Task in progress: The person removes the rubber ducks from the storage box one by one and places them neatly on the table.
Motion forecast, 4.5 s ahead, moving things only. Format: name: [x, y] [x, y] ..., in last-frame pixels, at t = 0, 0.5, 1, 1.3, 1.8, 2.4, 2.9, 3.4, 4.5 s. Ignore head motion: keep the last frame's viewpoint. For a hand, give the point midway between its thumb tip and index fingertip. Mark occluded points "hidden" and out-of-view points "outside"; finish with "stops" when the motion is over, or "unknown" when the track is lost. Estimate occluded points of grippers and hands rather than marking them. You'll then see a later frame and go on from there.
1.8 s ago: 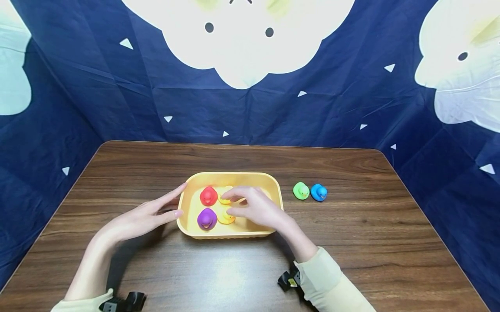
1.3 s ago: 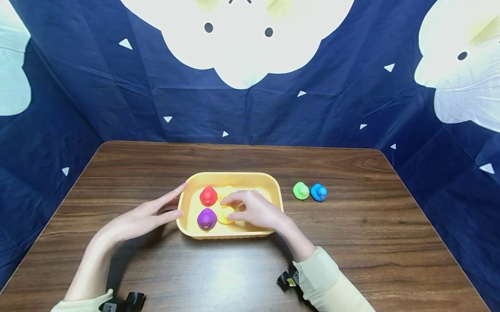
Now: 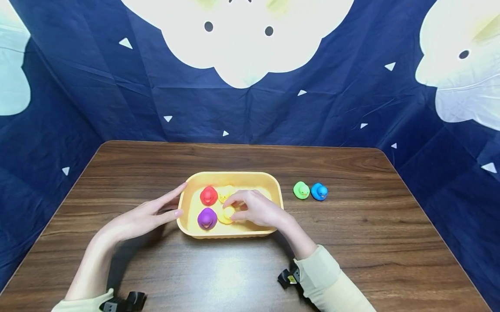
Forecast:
yellow rubber duck: [227, 215] [228, 211] [234, 205] [242, 202] [253, 196] [272, 187] [289, 183] [297, 183] [321, 183]
right hand: [219, 214] [221, 212] [228, 207] [236, 202] [246, 196] [268, 189] [285, 184] [294, 184] [317, 183]

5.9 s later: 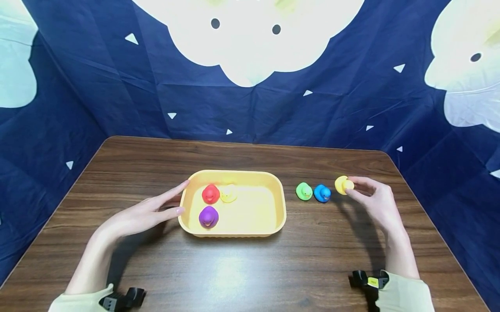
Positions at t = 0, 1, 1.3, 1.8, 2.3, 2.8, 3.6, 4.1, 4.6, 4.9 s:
yellow rubber duck: [344, 185] [342, 190] [341, 192] stops
right hand: [341, 185] [339, 189] [338, 190] [337, 192] [336, 194] [337, 194] [338, 190] [343, 181] [337, 169] [329, 166]

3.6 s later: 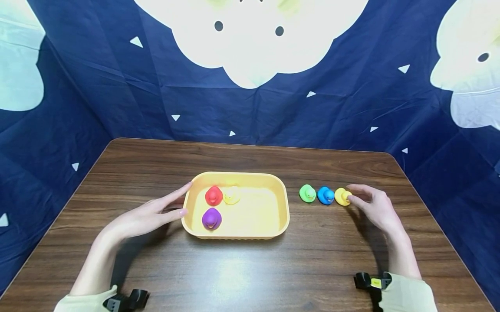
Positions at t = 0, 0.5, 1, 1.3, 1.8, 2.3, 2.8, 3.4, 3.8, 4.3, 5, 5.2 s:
right hand: [342, 192] [347, 183] [340, 171] [333, 167] [307, 162] [284, 163] [265, 164] [250, 166] [238, 169] [226, 178] [223, 183] [223, 184]

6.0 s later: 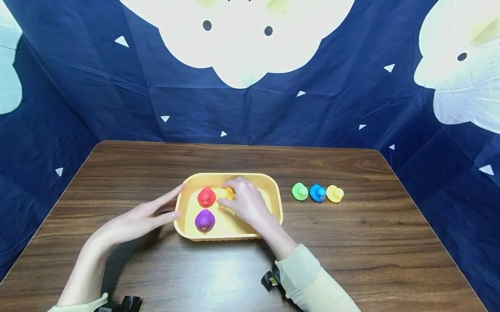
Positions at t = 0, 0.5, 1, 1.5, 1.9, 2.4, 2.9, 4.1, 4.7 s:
yellow rubber duck: [224, 196] [224, 197] [224, 197] [225, 196] [227, 195] [231, 193] [240, 185] [269, 181] [287, 183]
right hand: [212, 194] [213, 200] [215, 199] [216, 196] [219, 194] [224, 193] [233, 187] [264, 183] [282, 184]

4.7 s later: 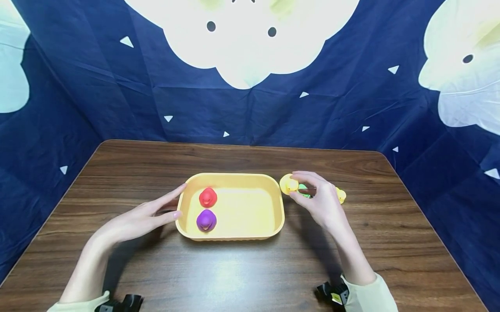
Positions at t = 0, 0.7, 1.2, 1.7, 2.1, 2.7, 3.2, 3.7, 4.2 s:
yellow rubber duck: [289, 184] [298, 193] [302, 202] [303, 207] [304, 209] stops
right hand: [284, 185] [294, 194] [298, 203] [300, 208] [299, 210] [301, 212] [301, 213] [300, 213] [303, 208]

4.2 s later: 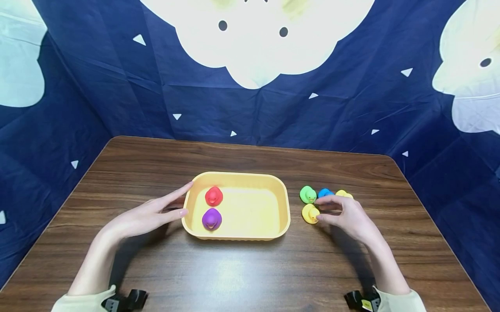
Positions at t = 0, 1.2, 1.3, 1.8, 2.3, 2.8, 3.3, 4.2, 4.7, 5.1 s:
right hand: [310, 210] [302, 188] [299, 188] [280, 188] [265, 187] [252, 186] [237, 188] [210, 194] [201, 201] [200, 208]

